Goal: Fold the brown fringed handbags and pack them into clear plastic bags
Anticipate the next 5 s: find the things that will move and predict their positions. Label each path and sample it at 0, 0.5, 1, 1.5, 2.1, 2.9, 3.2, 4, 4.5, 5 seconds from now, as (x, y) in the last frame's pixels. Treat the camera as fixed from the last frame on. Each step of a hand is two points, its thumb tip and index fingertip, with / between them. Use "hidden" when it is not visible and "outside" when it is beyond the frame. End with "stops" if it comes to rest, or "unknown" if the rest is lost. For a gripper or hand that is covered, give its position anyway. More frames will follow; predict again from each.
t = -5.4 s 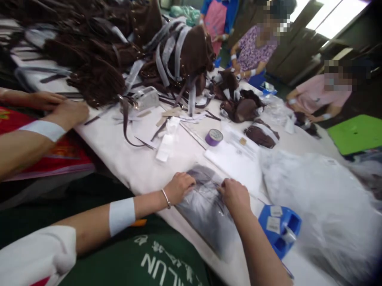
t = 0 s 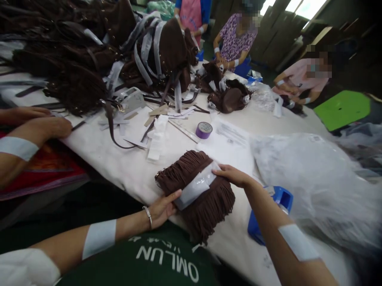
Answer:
left hand: (181, 192)/(184, 187) (183, 198)/(187, 195) (187, 214)/(191, 218) (158, 176)/(159, 180) (164, 173)/(164, 176) (171, 176)/(166, 179) (165, 178)/(165, 173) (172, 194)/(183, 196) (157, 182)/(164, 184) (169, 202)/(167, 202)
right hand: (213, 171)/(209, 171) (233, 209)/(226, 205) (196, 201)/(201, 184) unknown

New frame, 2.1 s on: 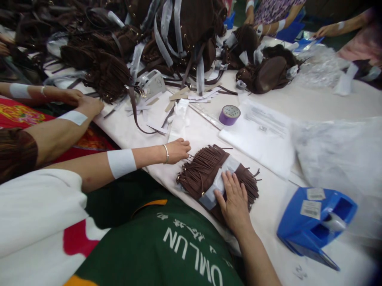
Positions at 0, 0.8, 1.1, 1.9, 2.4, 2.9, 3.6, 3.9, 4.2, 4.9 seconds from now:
left hand: (182, 159)/(183, 162) (189, 163)/(185, 165) (184, 164)/(184, 159) (190, 181)/(202, 185) (176, 167)/(182, 170) (187, 188)/(186, 188) (193, 198)/(193, 194) (185, 182)/(183, 181) (192, 197)/(191, 193) (181, 174)/(179, 174)

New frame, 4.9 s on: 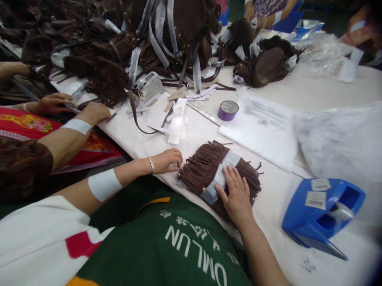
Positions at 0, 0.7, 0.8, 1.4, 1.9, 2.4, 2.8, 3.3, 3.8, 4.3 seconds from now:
left hand: (182, 170)/(181, 171) (203, 156)/(204, 157) (193, 152)/(193, 153) (223, 173)/(230, 162) (230, 150)/(229, 150) (206, 144)/(206, 142) (218, 214)/(240, 206) (221, 199)/(235, 194) (227, 197)/(238, 197) (229, 198)/(243, 201)

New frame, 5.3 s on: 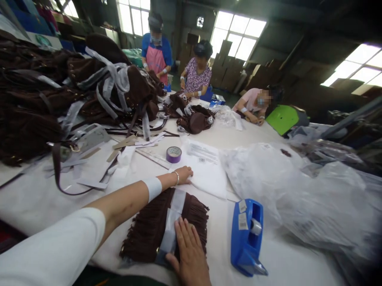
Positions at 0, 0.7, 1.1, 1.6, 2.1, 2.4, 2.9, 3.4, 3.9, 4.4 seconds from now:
brown fringed handbag: (169, 228) (170, 223) (171, 211) stops
clear plastic bag with barcode: (204, 167) (206, 166) (205, 165) (204, 163) (203, 166) (199, 171) (192, 172) (186, 177) (184, 184) (182, 189)
left hand: (191, 183)/(193, 178) (188, 178)/(185, 175) (189, 174)/(187, 176) (197, 179)/(192, 176) (203, 165)/(200, 166) (189, 182)/(189, 181) (161, 171)/(162, 167) (168, 186)/(168, 189) (163, 189)/(164, 193) (158, 190)/(161, 192)
right hand: (171, 253)/(176, 224) (184, 237)/(186, 214) (197, 178)/(197, 175) (199, 171)/(197, 178) (206, 178)/(207, 173) (213, 191)/(206, 184) (219, 190)/(224, 185) (199, 200)/(196, 196) (202, 204)/(201, 202) (208, 211)/(205, 207)

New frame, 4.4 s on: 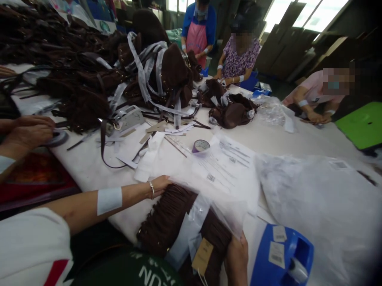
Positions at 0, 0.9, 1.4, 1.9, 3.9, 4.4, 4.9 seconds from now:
brown fringed handbag: (186, 234) (186, 234) (186, 234) (189, 253) (202, 226) (202, 221) (196, 209)
clear plastic bag with barcode: (208, 191) (191, 218) (182, 243) (192, 245) (194, 231) (196, 232) (190, 227)
left hand: (182, 183)/(184, 186) (154, 218)/(160, 216) (133, 252)/(137, 257) (138, 248)/(142, 252) (137, 218)/(153, 211) (166, 223)/(161, 230) (238, 285)/(227, 275)
right hand: (233, 223)/(228, 214) (226, 271)/(217, 260) outside outside (192, 242)/(201, 220) (187, 234)/(193, 216) unknown

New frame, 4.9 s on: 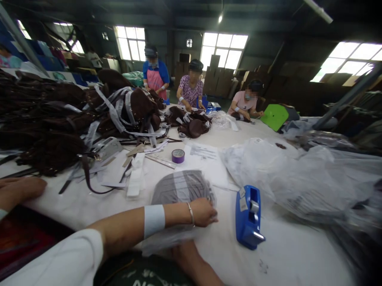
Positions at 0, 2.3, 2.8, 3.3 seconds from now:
clear plastic bag with barcode: (181, 207) hidden hidden (189, 204)
small white desiccant packet: hidden (263, 193) (278, 219) (303, 228)

